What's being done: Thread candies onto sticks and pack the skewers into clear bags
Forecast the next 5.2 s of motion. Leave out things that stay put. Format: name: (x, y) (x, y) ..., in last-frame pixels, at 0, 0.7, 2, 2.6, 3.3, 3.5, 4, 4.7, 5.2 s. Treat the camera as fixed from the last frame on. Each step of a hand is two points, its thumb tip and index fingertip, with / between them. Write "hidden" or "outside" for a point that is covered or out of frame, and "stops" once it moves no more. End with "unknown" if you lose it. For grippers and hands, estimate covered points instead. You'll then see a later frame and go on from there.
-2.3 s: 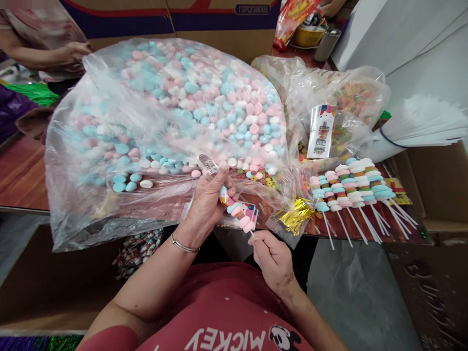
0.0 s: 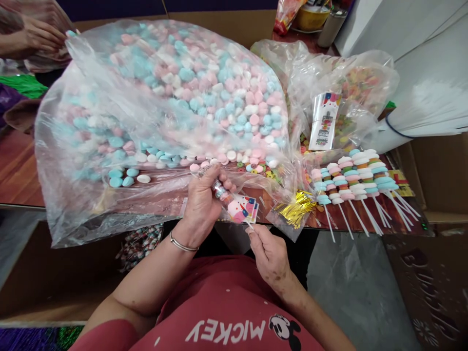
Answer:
candy skewer with pink base: (229, 202) (235, 233) (234, 250) (222, 248) (250, 234) (257, 231) (238, 245) (248, 246) (243, 245)
clear printed candy bag: (226, 198) (235, 234) (231, 256) (218, 252) (248, 235) (256, 231) (235, 250) (246, 251) (241, 249)
gold twist tie: hidden hidden hidden hidden hidden hidden hidden (261, 201) (259, 217)
left hand: (227, 162)/(219, 175) (227, 229)/(227, 213) (249, 229)/(246, 233) (250, 229)/(239, 243) (253, 245)/(255, 256) (256, 235)/(252, 245) (258, 228)/(247, 237) (272, 222)/(261, 227) (264, 217)/(253, 217)
right hand: (251, 232)/(242, 234) (260, 229)/(268, 241) (245, 228)/(247, 233) (258, 225)/(251, 221) (261, 240)/(263, 249) (302, 214)/(288, 213) (306, 190)/(299, 189) (274, 216)/(261, 215) (266, 219)/(258, 222)

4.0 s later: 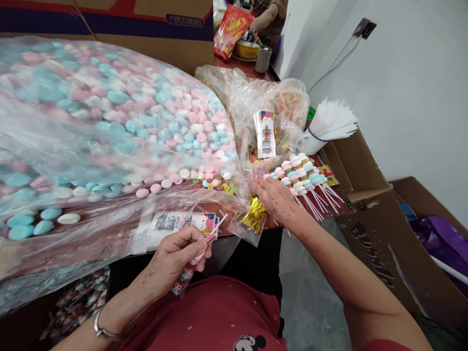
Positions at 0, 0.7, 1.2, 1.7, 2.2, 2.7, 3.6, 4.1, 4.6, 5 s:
candy skewer with pink base: (192, 265) (201, 264) (197, 263) (180, 284) (181, 275) (182, 262) hidden hidden hidden hidden
clear printed candy bag: (189, 271) (198, 270) (195, 268) (176, 287) (178, 279) (181, 268) hidden hidden hidden hidden
gold twist tie: hidden (212, 214) (212, 230) (213, 219) (215, 207) (194, 223) hidden hidden hidden hidden
second clear printed candy bag: (181, 222) (181, 222) (181, 222) (181, 222) (181, 222) (181, 222) (181, 222) (173, 223) (203, 250) (199, 263)
left hand: (211, 241)/(204, 253) (219, 232)/(213, 239) (214, 229)/(206, 231) (211, 283)/(216, 278) (208, 223)/(215, 220) (99, 256)/(178, 264) unknown
right hand: (260, 192)/(255, 193) (227, 225)/(213, 227) (219, 229)/(213, 234) (211, 276)/(216, 273) (222, 206)/(219, 214) (196, 225)/(192, 235) (208, 212)/(207, 216) (204, 230)/(201, 233) (217, 239)/(213, 235) (215, 244)/(219, 255)

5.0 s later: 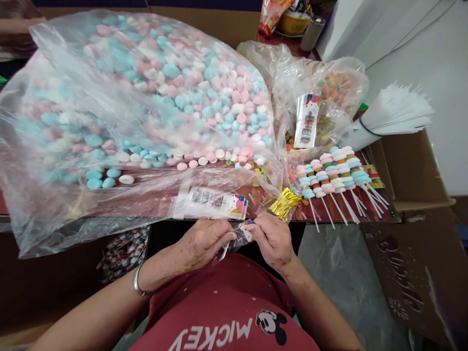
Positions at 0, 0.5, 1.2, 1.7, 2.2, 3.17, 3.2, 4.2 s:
second clear printed candy bag: (233, 240) (252, 239) (248, 237) (229, 236) (220, 237) (217, 240) (217, 240) (222, 257)
candy skewer with blue base: (305, 182) (305, 182) (305, 182) (296, 215) (273, 218) (267, 227) (266, 228) (247, 236)
left hand: (232, 232)/(226, 245) (239, 234)/(239, 243) (239, 229)/(238, 239) (232, 225)/(230, 232) (227, 225)/(220, 238) (228, 229)/(218, 242) (229, 230)/(218, 242) (234, 255)/(229, 254)
right hand: (250, 225)/(251, 237) (255, 231)/(255, 235) (330, 212)/(323, 213) (344, 230)/(338, 224) (330, 228)/(318, 225) (321, 228)/(312, 226) (320, 228)/(309, 226) (293, 223)/(286, 225)

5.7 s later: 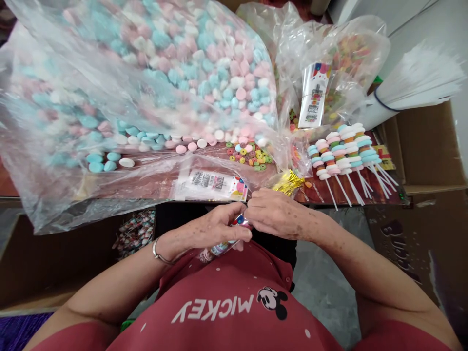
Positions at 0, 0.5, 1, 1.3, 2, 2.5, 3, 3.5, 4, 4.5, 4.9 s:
second clear printed candy bag: (222, 244) (227, 222) (229, 212) (228, 217) (212, 232) (215, 248) (225, 235) (233, 224) (234, 226) (235, 226) (242, 224)
candy skewer with blue base: (224, 242) (229, 219) (230, 209) (229, 213) (215, 230) (218, 246) (227, 233) (236, 221) (237, 222) (238, 223) (245, 220)
left hand: (255, 237)/(250, 227) (241, 198)/(237, 210) (231, 185)/(231, 195) (235, 194)/(230, 198) (238, 215)/(232, 229) (252, 236)/(236, 248) (248, 224)/(252, 230) (247, 210)/(243, 217) (251, 208)/(241, 213) (252, 209)/(241, 214) (262, 208)/(250, 212)
right hand: (245, 220)/(253, 225) (249, 197)/(238, 176) (234, 200)/(241, 204) (237, 198)/(244, 199) (240, 204)/(232, 209) (246, 239)/(239, 229) (253, 223)/(255, 230) (318, 190)/(311, 193) (326, 192)/(317, 193) (319, 197)/(315, 199) (335, 193)/(331, 198)

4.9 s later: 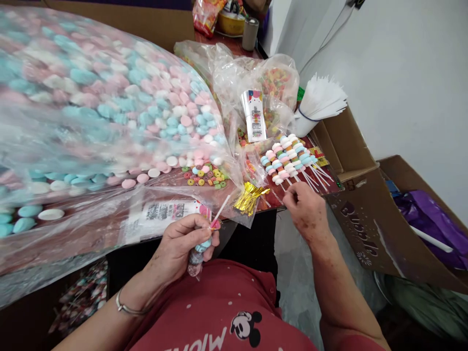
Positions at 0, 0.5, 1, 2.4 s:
second clear printed candy bag: (200, 251) (201, 245) (199, 242) (179, 259)
candy skewer with blue base: (202, 246) (204, 240) (201, 236) (182, 256)
second gold twist tie: (278, 198) (214, 215) (205, 212) hidden
left hand: (217, 229)/(208, 235) (217, 221)/(211, 225) (211, 212)/(205, 216) (212, 239)/(212, 232)
right hand: (286, 195)/(284, 199) (226, 212)/(218, 218) (221, 212)/(217, 223) (206, 244)/(211, 240)

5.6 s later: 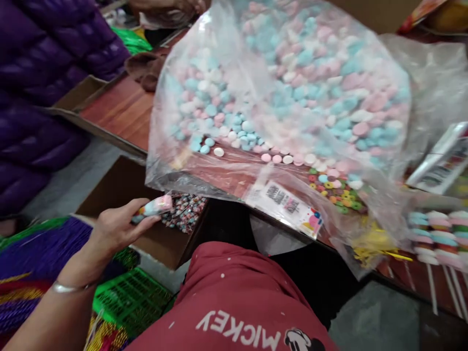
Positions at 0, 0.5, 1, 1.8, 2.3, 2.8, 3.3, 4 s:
left hand: (155, 213)/(146, 208) (160, 218)/(157, 214) (257, 232)/(263, 237) (292, 203)/(288, 207) (291, 205)/(288, 210) (291, 200)/(285, 209) (292, 204)/(284, 212) (294, 211)/(288, 215)

